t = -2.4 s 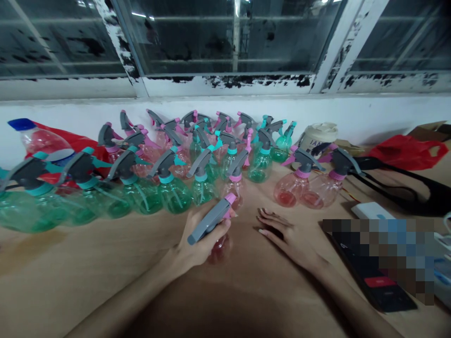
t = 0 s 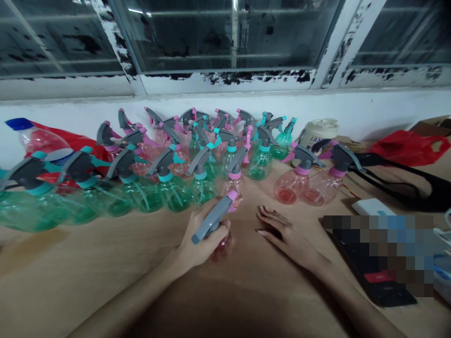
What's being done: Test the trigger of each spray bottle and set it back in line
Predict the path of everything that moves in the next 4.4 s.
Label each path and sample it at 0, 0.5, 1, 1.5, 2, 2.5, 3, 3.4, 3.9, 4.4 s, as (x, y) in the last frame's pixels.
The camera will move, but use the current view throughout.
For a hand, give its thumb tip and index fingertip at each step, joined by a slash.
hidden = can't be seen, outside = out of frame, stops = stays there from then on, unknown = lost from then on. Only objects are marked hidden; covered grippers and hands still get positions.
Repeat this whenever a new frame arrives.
pink spray bottle with grey trigger head: (219, 230) (219, 231) (218, 230) (218, 229) (218, 230) (219, 229) (218, 230) (220, 229) (227, 226) (266, 220)
left hand: (225, 220)/(233, 214) (225, 222)/(237, 209) (224, 222)/(233, 215) (224, 220)/(233, 214) (225, 220)/(233, 211) (226, 220)/(233, 212) (226, 220)/(230, 220) (228, 218)/(232, 217) (234, 215)/(241, 210) (283, 214)/(285, 196)

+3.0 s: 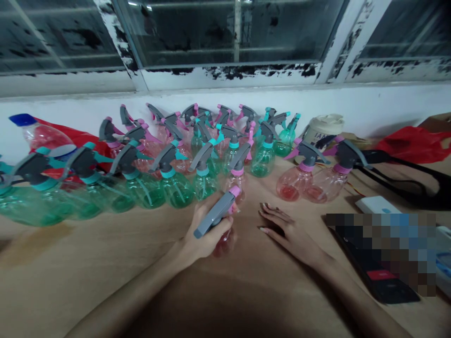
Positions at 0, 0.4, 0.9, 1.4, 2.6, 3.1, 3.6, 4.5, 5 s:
pink spray bottle with grey trigger head: (221, 225) (223, 224) (229, 221) (267, 215) (265, 180) stops
pink spray bottle with grey trigger head: (297, 177) (297, 177) (297, 177) (297, 177) (297, 177) (297, 177) (297, 177) (303, 209) (244, 255)
left hand: (228, 216)/(233, 216) (230, 214)/(234, 213) (237, 211)/(243, 206) (287, 211)/(288, 192) (250, 215)/(250, 216) (266, 209)/(271, 211) (262, 219)/(266, 219) (284, 227)/(279, 216) (270, 246)/(261, 211)
right hand: (265, 230)/(260, 211) (265, 230)/(259, 212) (259, 250)/(255, 219) (257, 246)/(267, 212) (263, 235)/(257, 221) (226, 312)/(221, 274) (297, 201)/(292, 195) (294, 208)/(312, 195) (221, 289)/(252, 235)

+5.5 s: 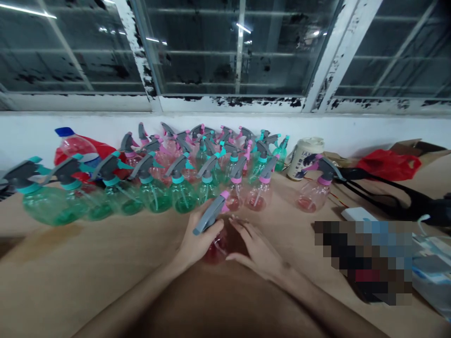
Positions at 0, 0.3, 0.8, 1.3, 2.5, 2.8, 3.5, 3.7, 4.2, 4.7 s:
pink spray bottle with grey trigger head: (215, 231) (225, 223) stops
left hand: (220, 220)/(223, 213) (231, 215)/(237, 206) (235, 212)/(236, 213) (229, 214)/(235, 212) (229, 215)/(233, 213) (228, 214)/(229, 215) (228, 216)/(232, 214) (228, 216)/(232, 214) (228, 213)/(233, 212) (228, 214)/(233, 209)
right hand: (228, 256)/(231, 220) (244, 244)/(242, 226) (246, 242)/(241, 228) (247, 244)/(241, 226) (248, 249)/(243, 227) stops

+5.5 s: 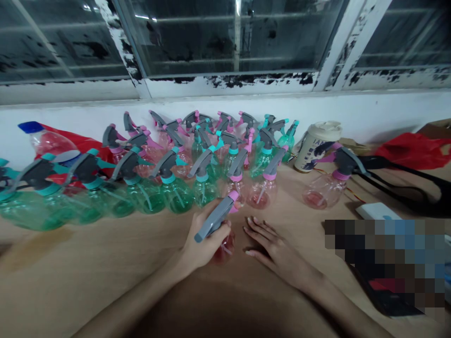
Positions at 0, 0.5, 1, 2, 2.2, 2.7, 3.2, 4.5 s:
pink spray bottle with grey trigger head: (221, 232) (220, 232) (221, 231) (221, 232) (219, 231) (221, 231) (224, 232) (302, 200)
left hand: (226, 221)/(231, 216) (227, 221)/(233, 222) (226, 220)/(232, 216) (226, 222)/(231, 219) (225, 221)/(230, 220) (227, 219)/(229, 219) (231, 220)/(235, 215) (262, 252)/(265, 228)

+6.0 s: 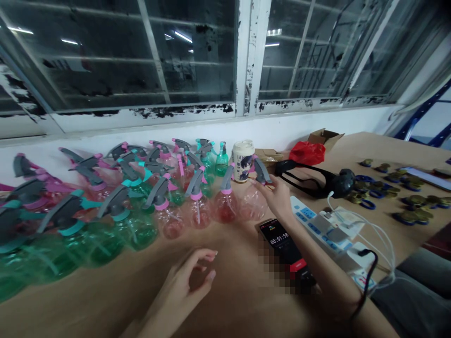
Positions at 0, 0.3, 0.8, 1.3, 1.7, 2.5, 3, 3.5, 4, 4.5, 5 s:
pink spray bottle with grey trigger head: (255, 195) (255, 244) (148, 318) (123, 323) (107, 309) (124, 289) (124, 285) (124, 286) (122, 285) (125, 287) (127, 285)
left hand: (209, 272)/(215, 258) (201, 277)/(207, 261) outside/(139, 272) (123, 322)/(125, 285) (105, 293)/(107, 284) (125, 273)/(126, 272) (127, 271)/(128, 269) (127, 270)/(129, 268) (123, 274)/(129, 269) (128, 274)/(135, 263) (127, 273)/(135, 265)
right hand: (256, 181)/(257, 182) (245, 224)/(255, 221) (132, 330)/(140, 326) outside/(96, 324) (170, 312)/(165, 275) (190, 291)/(184, 265) (192, 289)/(185, 267) stops

